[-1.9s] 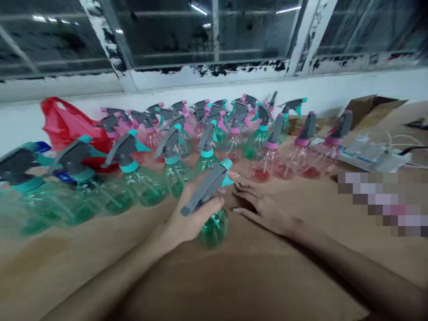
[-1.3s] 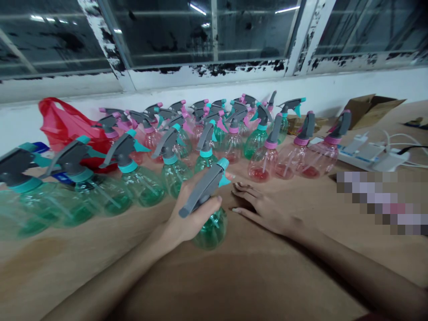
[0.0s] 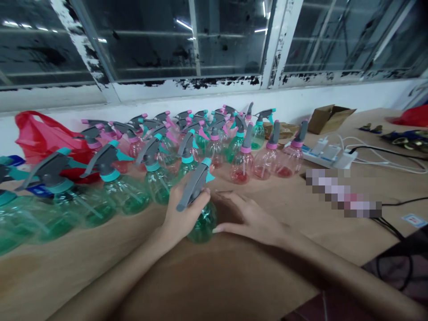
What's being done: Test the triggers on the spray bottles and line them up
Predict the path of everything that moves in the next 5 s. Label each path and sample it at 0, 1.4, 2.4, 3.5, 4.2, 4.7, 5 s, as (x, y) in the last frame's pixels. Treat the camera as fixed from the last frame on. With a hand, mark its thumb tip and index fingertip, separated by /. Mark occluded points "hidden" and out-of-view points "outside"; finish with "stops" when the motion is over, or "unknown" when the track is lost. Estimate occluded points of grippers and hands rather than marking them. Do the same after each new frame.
green spray bottle: (201, 212) (219, 167) stops
pink spray bottle: (243, 161) (243, 161) (243, 161) (247, 188) (200, 227) (192, 228) (187, 228)
left hand: (205, 188)/(207, 189) (204, 220)/(207, 209) (213, 215)/(213, 210) (229, 195)/(227, 188) (211, 204)/(210, 185) unknown
right hand: (219, 232)/(214, 195) (218, 175)/(223, 159) (244, 161)/(252, 148) (241, 195)/(256, 184) (185, 273)/(200, 206) (215, 228)/(212, 206) (213, 213)/(213, 204)

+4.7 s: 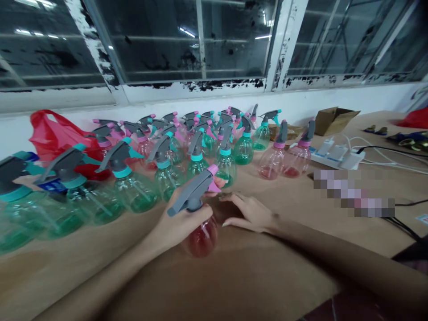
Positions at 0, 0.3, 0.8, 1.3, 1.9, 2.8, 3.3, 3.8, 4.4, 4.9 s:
pink spray bottle: (204, 224) (199, 224) (191, 224) stops
right hand: (225, 226)/(221, 204) (223, 210)/(221, 202) (219, 217)/(214, 200) (218, 226)/(212, 200) stops

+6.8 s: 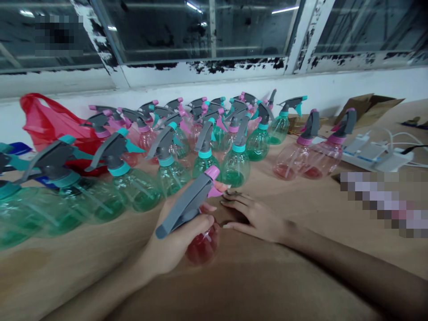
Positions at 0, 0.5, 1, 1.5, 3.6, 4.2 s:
left hand: (208, 215)/(216, 202) (209, 214)/(215, 201) (207, 212)/(210, 214) (212, 209)/(214, 189) (207, 210)/(211, 205) (208, 211)/(209, 208)

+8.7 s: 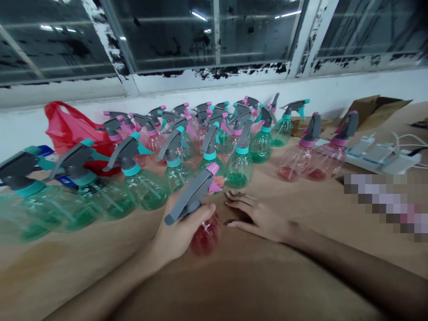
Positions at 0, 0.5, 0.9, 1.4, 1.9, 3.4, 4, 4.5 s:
pink spray bottle: (203, 223) (225, 224) (280, 217) (290, 192) (273, 163) (268, 157) stops
pink spray bottle: (297, 159) (297, 159) (297, 159) (297, 159) (297, 159) (295, 153) (319, 194) (280, 224)
left hand: (212, 203)/(205, 207) (234, 194)/(235, 176) (289, 196)/(283, 174) (271, 222)/(264, 189) (256, 234)/(258, 214) (252, 227)/(256, 210) (334, 196)/(314, 160) (300, 194)/(307, 178)
right hand: (233, 228)/(226, 205) (239, 266)/(228, 207) (268, 249)/(267, 207) (284, 210)/(288, 176) (268, 170)/(276, 154) (294, 149)/(304, 142) (312, 199)/(323, 193) (267, 247)/(279, 207)

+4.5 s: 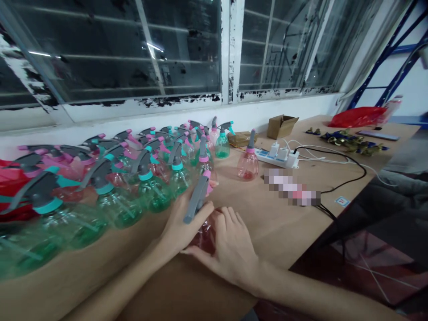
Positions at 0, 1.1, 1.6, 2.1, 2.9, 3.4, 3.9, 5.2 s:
pink spray bottle: (203, 228) (119, 262) (120, 257) (125, 256) (121, 256) (121, 257) hidden (121, 257)
left hand: (209, 201)/(214, 187) (133, 231)/(150, 203) (133, 233)/(149, 206) (138, 231)/(149, 201) (134, 233)/(151, 208) (133, 230)/(148, 215) unknown
right hand: (188, 252)/(206, 214) (170, 249)/(166, 230) (172, 249)/(166, 228) stops

